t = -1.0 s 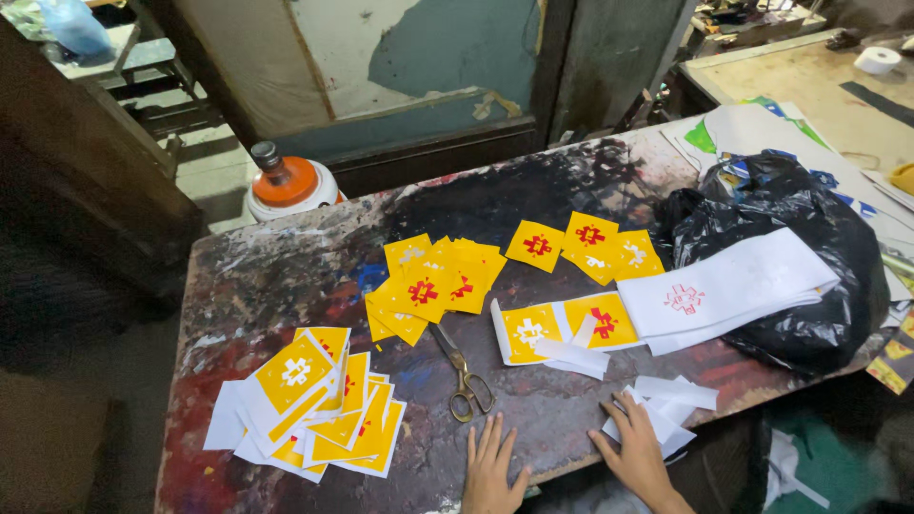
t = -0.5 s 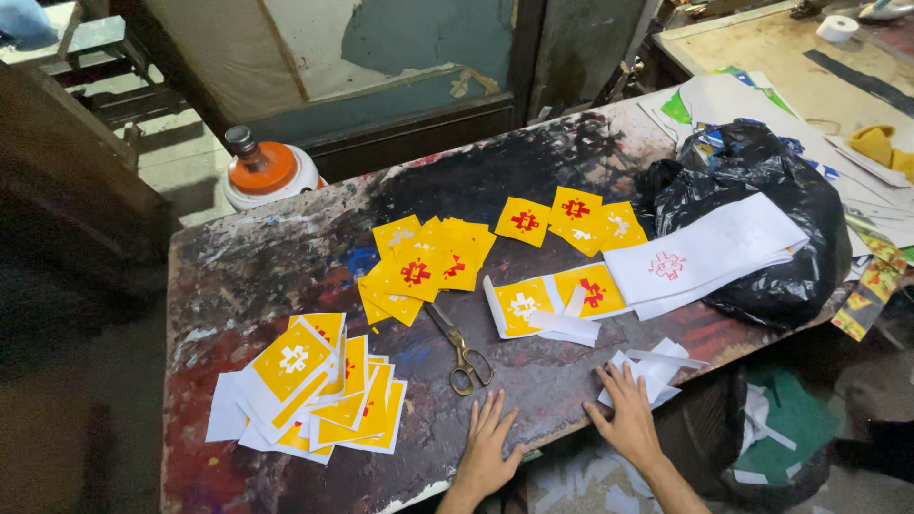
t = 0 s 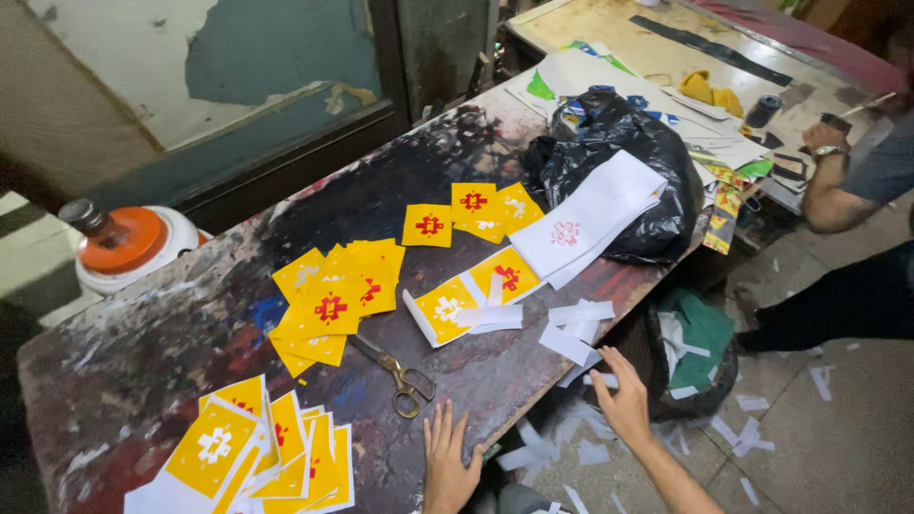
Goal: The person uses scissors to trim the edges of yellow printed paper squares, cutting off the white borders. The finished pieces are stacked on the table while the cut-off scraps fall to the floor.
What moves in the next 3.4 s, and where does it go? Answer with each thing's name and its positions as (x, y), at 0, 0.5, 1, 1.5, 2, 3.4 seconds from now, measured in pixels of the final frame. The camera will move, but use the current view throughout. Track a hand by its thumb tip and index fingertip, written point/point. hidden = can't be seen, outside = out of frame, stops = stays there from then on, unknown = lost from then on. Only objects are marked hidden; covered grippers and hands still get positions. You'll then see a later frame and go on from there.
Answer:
small thin metal blade tool: hidden hidden hidden (778, 217) (718, 254) hidden
left hand: (478, 447)/(464, 412) (490, 456)/(456, 418) (494, 438)/(464, 412) (486, 431)/(460, 410) (475, 438)/(461, 419) (242, 512)/(184, 511)
right hand: (595, 373)/(604, 352) (713, 287)/(737, 284) (750, 213)/(806, 203) (760, 207)/(782, 206) (711, 254)/(713, 247) (459, 430)/(455, 417)

